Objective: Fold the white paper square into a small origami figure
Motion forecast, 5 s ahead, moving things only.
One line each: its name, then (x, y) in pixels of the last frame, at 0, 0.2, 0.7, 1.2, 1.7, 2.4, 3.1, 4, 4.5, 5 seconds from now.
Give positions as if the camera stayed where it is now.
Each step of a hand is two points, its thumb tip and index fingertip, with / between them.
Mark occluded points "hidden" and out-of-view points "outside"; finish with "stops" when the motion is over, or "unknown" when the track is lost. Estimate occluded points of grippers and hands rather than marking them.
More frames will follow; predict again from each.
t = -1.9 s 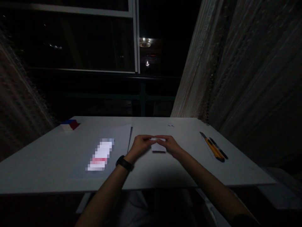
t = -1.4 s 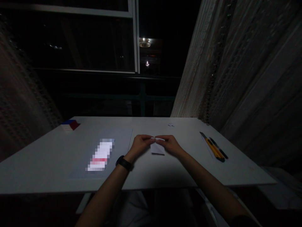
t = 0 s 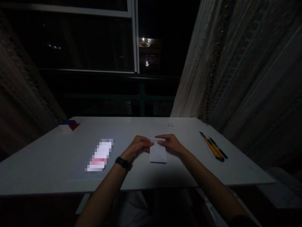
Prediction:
folded white paper: (158, 151) (157, 151) (153, 152) (151, 150) (150, 147) (149, 147) (148, 152) (150, 153) (150, 153) (150, 157)
left hand: (155, 144)/(151, 144) (155, 144)/(152, 143) (154, 145)/(153, 144) (153, 142)/(153, 141) (153, 138)/(152, 137) (149, 134)/(151, 139) (152, 144)/(150, 143) stops
right hand: (158, 143)/(155, 138) (158, 146)/(155, 139) (156, 147)/(152, 138) (156, 148)/(155, 139) (154, 144)/(154, 136) (154, 145)/(154, 136) (154, 148)/(153, 137) (153, 141)/(156, 144) (154, 142)/(156, 145) (153, 147)/(157, 149)

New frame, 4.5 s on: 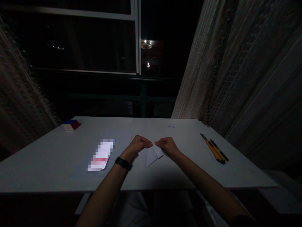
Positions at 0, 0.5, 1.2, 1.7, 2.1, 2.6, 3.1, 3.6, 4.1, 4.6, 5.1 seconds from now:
folded white paper: (151, 154) (151, 158) (148, 158) (152, 158) (150, 156) (154, 151) (157, 147) stops
right hand: (155, 143)/(157, 146) (154, 148)/(157, 150) (158, 151)/(161, 155) (155, 146)/(156, 147) (165, 147)/(163, 149) (158, 139)/(159, 141) (161, 143)/(159, 138) (159, 143)/(156, 135) (157, 146)/(157, 137) (157, 144)/(158, 147) (159, 140)/(159, 145)

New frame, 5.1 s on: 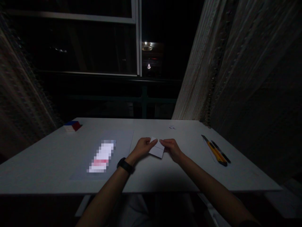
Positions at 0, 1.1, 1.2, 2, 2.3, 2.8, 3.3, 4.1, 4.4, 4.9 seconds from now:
left hand: (157, 141)/(154, 147) (157, 142)/(155, 137) (157, 143)/(155, 137) (157, 147)/(157, 139) (156, 142)/(155, 137) (158, 145)/(156, 146) (153, 140)/(154, 139) (153, 138)/(153, 143) (155, 142)/(153, 140) (157, 143)/(156, 143)
right hand: (160, 141)/(160, 147) (160, 141)/(164, 147) (160, 141)/(165, 146) (160, 151)/(159, 141) (162, 143)/(162, 135) (160, 144)/(160, 138) (162, 147)/(159, 137) (159, 154)/(156, 146) (159, 154)/(156, 149) (160, 144)/(160, 146)

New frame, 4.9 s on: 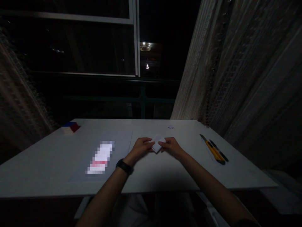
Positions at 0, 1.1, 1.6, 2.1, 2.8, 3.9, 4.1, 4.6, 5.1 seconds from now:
folded white paper: (158, 144) (155, 146) (156, 148) (156, 145) (154, 142) (154, 146) (154, 146) (153, 147) (153, 149)
left hand: (156, 143)/(155, 142) (154, 142)/(153, 146) (154, 143)/(152, 146) (155, 143)/(154, 144) (156, 146)/(154, 143) (155, 146)/(155, 145) (154, 147)/(155, 145) (153, 148)/(155, 145) (152, 146)/(152, 148)
right hand: (159, 143)/(159, 146) (159, 158)/(155, 156) (162, 157)/(157, 151) (159, 145)/(158, 148) (158, 140)/(160, 135) (157, 144)/(156, 139) (157, 144)/(155, 139) stops

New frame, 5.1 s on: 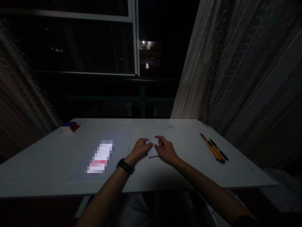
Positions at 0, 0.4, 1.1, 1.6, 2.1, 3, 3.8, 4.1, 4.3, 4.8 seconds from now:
folded white paper: (153, 148) (155, 150) (157, 143) (156, 144) (155, 146) (156, 147) (155, 146) (155, 144) (156, 142) (154, 138)
left hand: (152, 145)/(152, 147) (153, 145)/(154, 144) (154, 140)/(151, 142) (155, 141)/(151, 144) (156, 144)/(153, 144) (156, 145)/(154, 145) (156, 145)/(154, 144) (153, 144)/(153, 141) (152, 142)/(153, 140) (153, 141)/(153, 137)
right hand: (156, 146)/(155, 138) (156, 145)/(154, 139) (160, 141)/(160, 137) (160, 144)/(160, 138) (159, 146)/(160, 144) (159, 146)/(162, 147) (160, 147)/(157, 141) (160, 146)/(157, 143) (161, 144)/(159, 142) (163, 143)/(159, 139)

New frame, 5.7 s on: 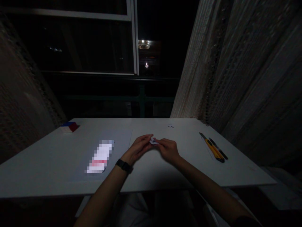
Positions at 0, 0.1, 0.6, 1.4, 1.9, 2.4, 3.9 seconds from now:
left hand: (151, 138)/(153, 136) (152, 138)/(153, 137) (153, 139)/(155, 140) (154, 140)/(156, 137) (154, 144)/(157, 141) (156, 145)/(158, 141) (157, 144)/(156, 145)
right hand: (156, 145)/(152, 141) (156, 144)/(152, 142) (157, 143)/(153, 142) (158, 143)/(156, 142) (158, 144)/(155, 143) (159, 144)/(155, 143) (158, 142)/(158, 147)

